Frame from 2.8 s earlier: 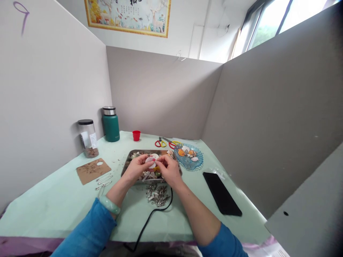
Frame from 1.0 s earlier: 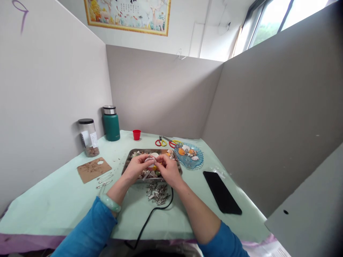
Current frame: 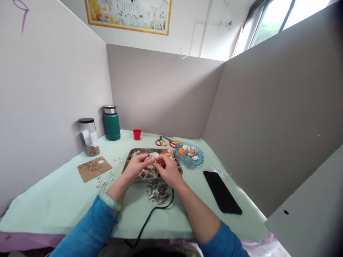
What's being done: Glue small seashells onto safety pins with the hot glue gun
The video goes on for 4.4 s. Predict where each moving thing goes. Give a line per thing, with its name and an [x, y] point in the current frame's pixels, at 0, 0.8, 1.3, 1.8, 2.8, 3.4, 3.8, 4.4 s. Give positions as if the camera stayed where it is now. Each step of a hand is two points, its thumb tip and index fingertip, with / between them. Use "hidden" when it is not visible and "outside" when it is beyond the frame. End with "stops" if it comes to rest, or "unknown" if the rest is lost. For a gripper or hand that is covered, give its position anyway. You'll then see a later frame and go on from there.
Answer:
small pink-white seashell: [151, 161] [149, 160] [147, 155] [151, 160] [139, 148] hidden hidden hidden
yellow hot glue gun: [157, 166] [157, 166] [157, 166] [157, 166] [161, 159] [164, 151] [166, 150] [163, 155]
left hand: [154, 159]/[155, 160] [155, 158]/[154, 159] [151, 156]/[150, 158] [153, 159]/[153, 162] [139, 149]/[142, 149] [117, 165]/[119, 164] [139, 166]/[141, 168] [148, 154]/[148, 155]
right hand: [155, 163]/[156, 163] [155, 162]/[156, 163] [165, 155]/[164, 158] [164, 156]/[163, 160] [161, 163]/[163, 160] [162, 156]/[163, 154] [163, 156]/[163, 153] [160, 161]/[163, 156]

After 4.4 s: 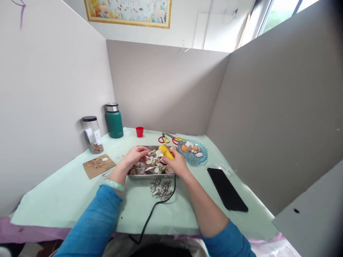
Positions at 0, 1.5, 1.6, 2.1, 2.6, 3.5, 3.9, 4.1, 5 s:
small pink-white seashell: hidden [148, 156] [149, 157] [157, 159] [160, 159] [164, 154] [163, 155] [164, 155] hidden
yellow hot glue gun: [166, 152] [164, 159] [164, 159] [162, 160] [160, 162] stops
small metal pin: hidden hidden hidden hidden hidden hidden [157, 185] [155, 183] [151, 168]
left hand: [151, 151]/[151, 153] [150, 155]/[151, 153] [151, 156]/[153, 153] [157, 160]/[158, 153] [157, 161]/[156, 157] [152, 192]/[155, 196] [152, 185]/[154, 191] [152, 185]/[152, 190] [150, 170]/[149, 172]
right hand: [163, 158]/[166, 153] [165, 163]/[168, 159] [165, 160]/[168, 159] [158, 163]/[157, 153] [160, 160]/[161, 161] [164, 155]/[165, 156] [164, 155]/[165, 156] [164, 155]/[165, 156] [155, 169]/[156, 169]

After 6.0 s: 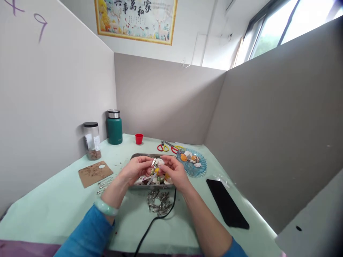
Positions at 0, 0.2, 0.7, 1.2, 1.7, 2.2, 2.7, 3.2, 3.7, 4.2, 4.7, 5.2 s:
left hand: [155, 162]/[155, 162] [156, 165]/[156, 164] [157, 167]/[159, 165] [156, 166]/[158, 165] [158, 167]/[158, 166] [157, 167]/[159, 163] [156, 168]/[160, 164] [156, 168]/[160, 164] [157, 169]/[159, 167] [157, 170]/[160, 168] [157, 170]/[160, 167] [156, 170]/[160, 165]
right hand: [161, 166]/[161, 159] [160, 167]/[160, 163] [159, 167]/[160, 163] [158, 167]/[160, 162] [158, 168]/[159, 163] [161, 168]/[159, 164] [160, 169]/[160, 163] [161, 168]/[161, 166] stops

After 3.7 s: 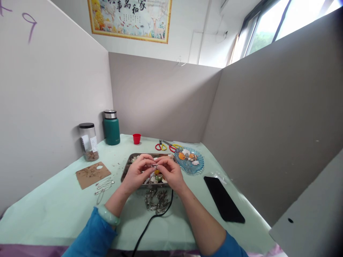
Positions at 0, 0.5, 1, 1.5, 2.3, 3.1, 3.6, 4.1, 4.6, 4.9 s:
small pink-white seashell: [155, 166] [155, 165] [155, 164] [155, 165] [156, 164] [148, 159] [145, 155] stops
yellow hot glue gun: [157, 172] [157, 172] [157, 172] [157, 172] [157, 172] [161, 168] [173, 149] [165, 158] stops
left hand: [154, 168]/[156, 167] [154, 169]/[156, 167] [153, 169]/[156, 166] [153, 169]/[157, 164] [151, 167]/[156, 164] [148, 159]/[148, 159] [142, 155]/[142, 155] stops
right hand: [159, 166]/[158, 167] [159, 166]/[158, 166] [159, 166]/[158, 167] [158, 167]/[157, 168] [160, 164]/[159, 166] [163, 171]/[166, 164] [171, 154]/[170, 153] [165, 164]/[160, 168] [162, 167]/[160, 172] [162, 167]/[161, 174]

